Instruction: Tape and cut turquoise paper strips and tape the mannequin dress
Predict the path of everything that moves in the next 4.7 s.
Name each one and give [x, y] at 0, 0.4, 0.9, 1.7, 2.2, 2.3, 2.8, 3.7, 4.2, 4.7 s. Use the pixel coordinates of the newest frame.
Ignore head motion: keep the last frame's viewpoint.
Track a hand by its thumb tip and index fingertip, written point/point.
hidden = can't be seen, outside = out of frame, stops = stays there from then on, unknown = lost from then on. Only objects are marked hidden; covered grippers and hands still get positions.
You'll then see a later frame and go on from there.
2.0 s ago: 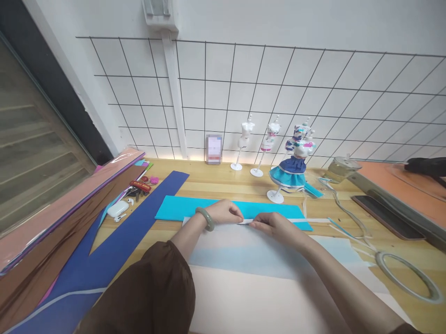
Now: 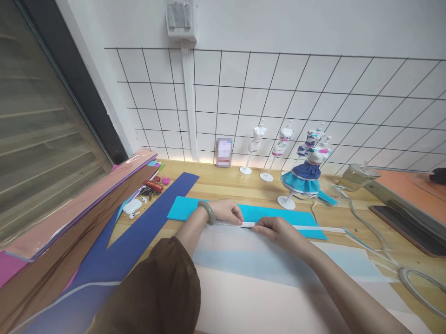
thin pale pink paper strip: [305, 227] [303, 227] [300, 225] [297, 226] [291, 226] [291, 226] [287, 225] [287, 224] [280, 223] [280, 225]
black and yellow scissors: [250, 228] [247, 228] hidden hidden hidden hidden hidden [233, 226] hidden hidden
left hand: [240, 225]/[242, 225] [235, 225]/[240, 224] [235, 224]/[240, 224] [230, 225]/[238, 221] [230, 226]/[239, 220] [230, 226]/[239, 220] [230, 226]/[241, 220] [219, 226]/[230, 218] [218, 226]/[233, 214] [220, 225]/[234, 212]
right hand: [254, 226]/[256, 234] [254, 228]/[256, 235] [246, 226]/[249, 232] [246, 227]/[249, 233] [241, 226]/[244, 233] [240, 226]/[244, 233] [238, 226]/[241, 232] [238, 227]/[241, 230] [231, 223]/[236, 232] [229, 222]/[235, 233]

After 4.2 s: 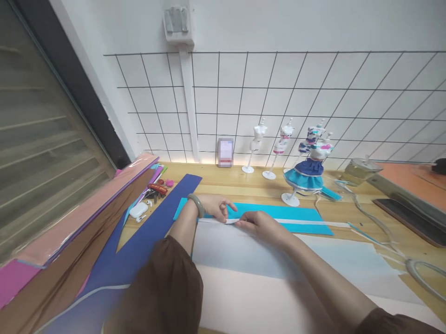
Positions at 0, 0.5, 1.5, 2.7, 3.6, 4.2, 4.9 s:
thin pale pink paper strip: [286, 221] [286, 223] [281, 221] [280, 224] [278, 224] [276, 223] [267, 223]
left hand: [225, 226]/[239, 213] [226, 225]/[240, 212] [226, 221]/[239, 208] [223, 221]/[235, 207] [216, 219]/[228, 204] stops
right hand: [237, 222]/[243, 231] [236, 221]/[242, 232] [233, 220]/[238, 229] [228, 221]/[237, 230] [225, 217]/[231, 227] [222, 216]/[229, 226] [213, 214]/[221, 224]

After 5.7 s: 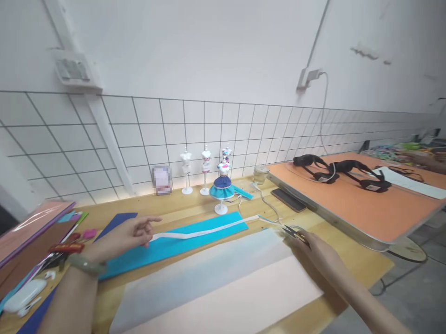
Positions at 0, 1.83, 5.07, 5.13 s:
pale pink paper sheet: [223, 288] [231, 286] [204, 240] [201, 238]
thin pale pink paper strip: [206, 232] hidden [224, 246] [220, 242]
black and yellow scissors: [296, 235] [307, 238] stops
left hand: [154, 234]/[162, 221] [142, 290]/[138, 278] [118, 266]/[134, 256] [116, 261]/[132, 248]

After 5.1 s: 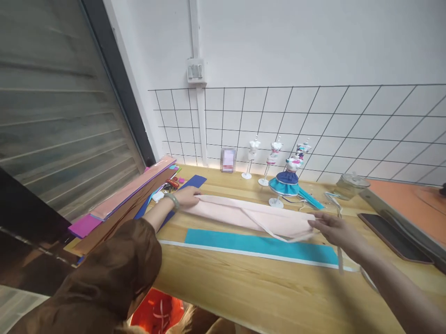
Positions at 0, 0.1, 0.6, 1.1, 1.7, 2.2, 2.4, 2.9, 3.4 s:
pale pink paper sheet: [251, 217] [249, 215] [230, 216] stops
thin pale pink paper strip: [268, 230] [265, 226] [296, 247] [363, 319] [254, 280] [222, 272] stops
long white tape backing strip: [173, 243] [173, 243] [173, 243] [173, 243] [173, 243] [159, 243] [156, 243] [162, 253] [194, 280]
left hand: [196, 201]/[203, 201] [195, 198]/[202, 196] [252, 233]/[261, 220] [329, 304]/[319, 304] [192, 268]/[185, 277] [155, 245]/[157, 240] [149, 243]/[151, 242] [170, 257]/[172, 261] [175, 251]/[180, 252]

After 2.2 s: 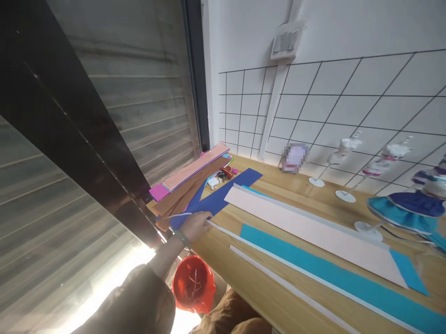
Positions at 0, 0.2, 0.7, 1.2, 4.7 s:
long white tape backing strip: [217, 226] [214, 224] [231, 240] [254, 276] outside
left hand: [212, 226]/[214, 222] [207, 222]/[208, 222] [239, 248]/[239, 252] [236, 241]/[239, 243] [242, 232]/[238, 231]

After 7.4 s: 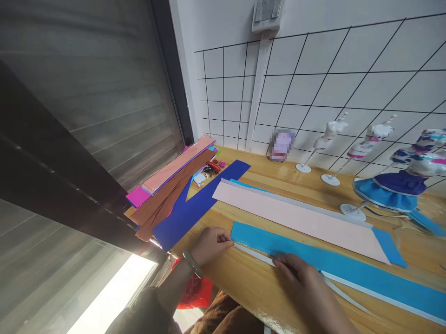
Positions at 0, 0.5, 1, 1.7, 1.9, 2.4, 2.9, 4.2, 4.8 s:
thin pale pink paper strip: [268, 261] [280, 260] [285, 263] [284, 262] [285, 263] [286, 265] [286, 264] [285, 261] [285, 261]
left hand: [234, 245]/[232, 247] [234, 239]/[229, 242] [236, 239]/[230, 244] [236, 237]/[230, 243] [236, 237]/[230, 242] [234, 239]/[230, 244] [235, 237]/[230, 242] stops
right hand: [278, 262]/[273, 269] [292, 262]/[290, 262] [298, 264]/[294, 262] [299, 262]/[297, 258] [298, 263]/[297, 259] [298, 269]/[298, 263] [298, 266]/[298, 260] [298, 260]/[296, 255] [297, 258]/[296, 255]

